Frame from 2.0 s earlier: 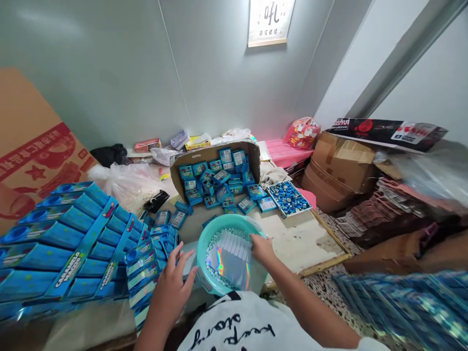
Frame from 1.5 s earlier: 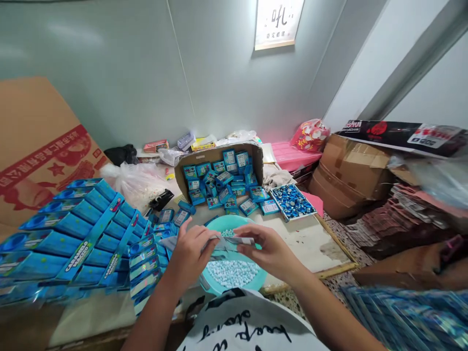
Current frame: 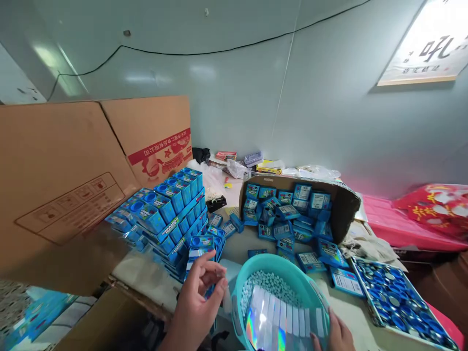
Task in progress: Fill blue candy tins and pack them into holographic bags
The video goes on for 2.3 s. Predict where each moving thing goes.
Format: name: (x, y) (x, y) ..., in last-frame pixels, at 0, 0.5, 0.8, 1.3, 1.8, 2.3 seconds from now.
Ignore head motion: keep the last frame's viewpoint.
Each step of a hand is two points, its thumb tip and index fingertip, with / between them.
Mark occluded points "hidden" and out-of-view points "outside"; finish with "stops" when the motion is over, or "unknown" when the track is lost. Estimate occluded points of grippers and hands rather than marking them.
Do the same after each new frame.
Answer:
holographic sticker sheet: (284, 327) (288, 310) stops
holographic sticker strip: (225, 295) (214, 315) (211, 291) (198, 252) (198, 240) (197, 244)
left hand: (221, 278)/(215, 256) (224, 311)/(220, 266) (211, 301)/(218, 280) (191, 249)/(197, 248) (191, 241)/(196, 244) (190, 243)/(197, 245)
right hand: (311, 323)/(317, 308) (219, 309)/(218, 307) (211, 285)/(214, 288) (202, 246)/(208, 250) (203, 236)/(207, 242) (200, 239)/(204, 244)

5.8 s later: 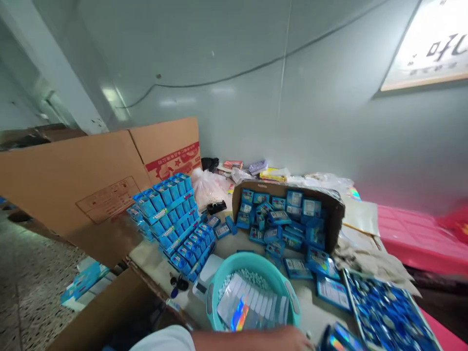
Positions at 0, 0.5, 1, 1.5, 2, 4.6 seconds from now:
holographic sticker sheet: (252, 307) (253, 300) (255, 303) (248, 289) (243, 263) (240, 299)

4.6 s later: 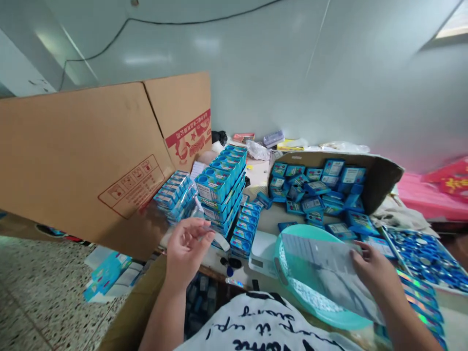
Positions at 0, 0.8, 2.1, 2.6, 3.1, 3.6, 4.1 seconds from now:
holographic sticker sheet: (329, 271) (352, 284) (352, 284) (338, 281) (398, 265) outside (413, 258)
holographic sticker strip: (218, 239) (261, 254) hidden hidden hidden hidden hidden
left hand: (212, 234)/(203, 225) (254, 242)/(253, 244) (235, 238)/(232, 234) (262, 272)/(261, 268) (328, 257)/(328, 238) (336, 239)/(307, 201) (329, 228)/(312, 223)
right hand: (349, 248)/(349, 243) (261, 248)/(262, 255) (271, 250)/(280, 256) (366, 283)/(357, 261) (397, 267)/(381, 264) outside (430, 251)/(395, 229)

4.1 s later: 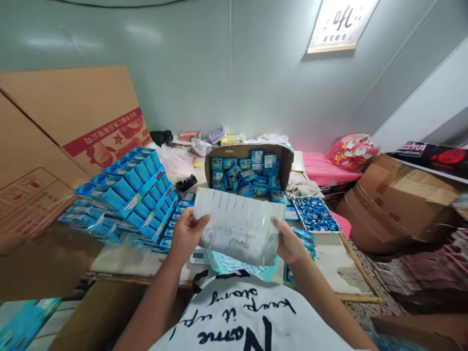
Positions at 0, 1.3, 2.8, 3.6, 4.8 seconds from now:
holographic sticker sheet: (238, 226) (217, 221) (224, 234) (231, 228) (224, 236)
left hand: (209, 215)/(203, 213) (200, 226)/(200, 213) (220, 240)/(218, 243) (202, 237)/(195, 243) (222, 247)/(220, 225)
right hand: (272, 215)/(266, 202) (259, 223)/(251, 218) (238, 235)/(242, 242) (257, 231)/(252, 232) (246, 237)/(240, 241)

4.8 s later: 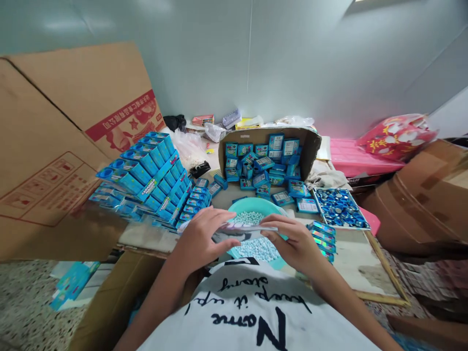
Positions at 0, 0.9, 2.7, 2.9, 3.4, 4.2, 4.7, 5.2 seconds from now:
holographic sticker sheet: (241, 231) (226, 240) (210, 257) (211, 259) (209, 261) (245, 236) (249, 231) (249, 231)
left hand: (236, 239)/(235, 217) (219, 231)/(225, 232) (231, 242)/(234, 229) (231, 244)/(234, 232) (232, 249)/(234, 238) (192, 219)/(185, 219) (189, 215)/(187, 217) (188, 213)/(188, 217)
right hand: (263, 232)/(256, 235) (231, 230)/(221, 230) unknown

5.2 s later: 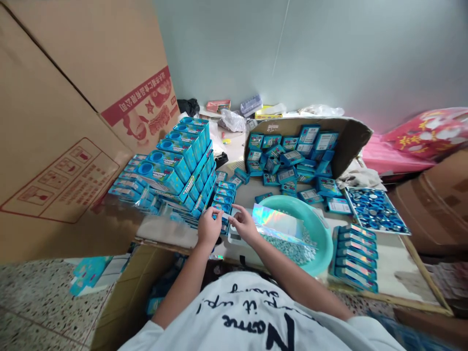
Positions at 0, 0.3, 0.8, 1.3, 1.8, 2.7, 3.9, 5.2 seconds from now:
holographic sticker sheet: (282, 230) (282, 230) (282, 230) (282, 230) (274, 221) (256, 190) (284, 245) (280, 244)
holographic sticker strip: (224, 214) (225, 216) (221, 224) (225, 225) hidden hidden hidden hidden
left hand: (223, 211)/(222, 215) (221, 211)/(221, 215) (213, 211)/(216, 203) (225, 230)/(232, 223) (247, 242)/(255, 238) (269, 213)/(267, 203) (317, 231)/(317, 233) (305, 229)/(307, 229)
right hand: (229, 217)/(231, 207) (229, 217)/(232, 209) (225, 220)/(230, 228) (236, 222)/(233, 226) (290, 235)/(280, 231) (277, 261)/(276, 234) (323, 234)/(311, 241) (309, 230)/(307, 240)

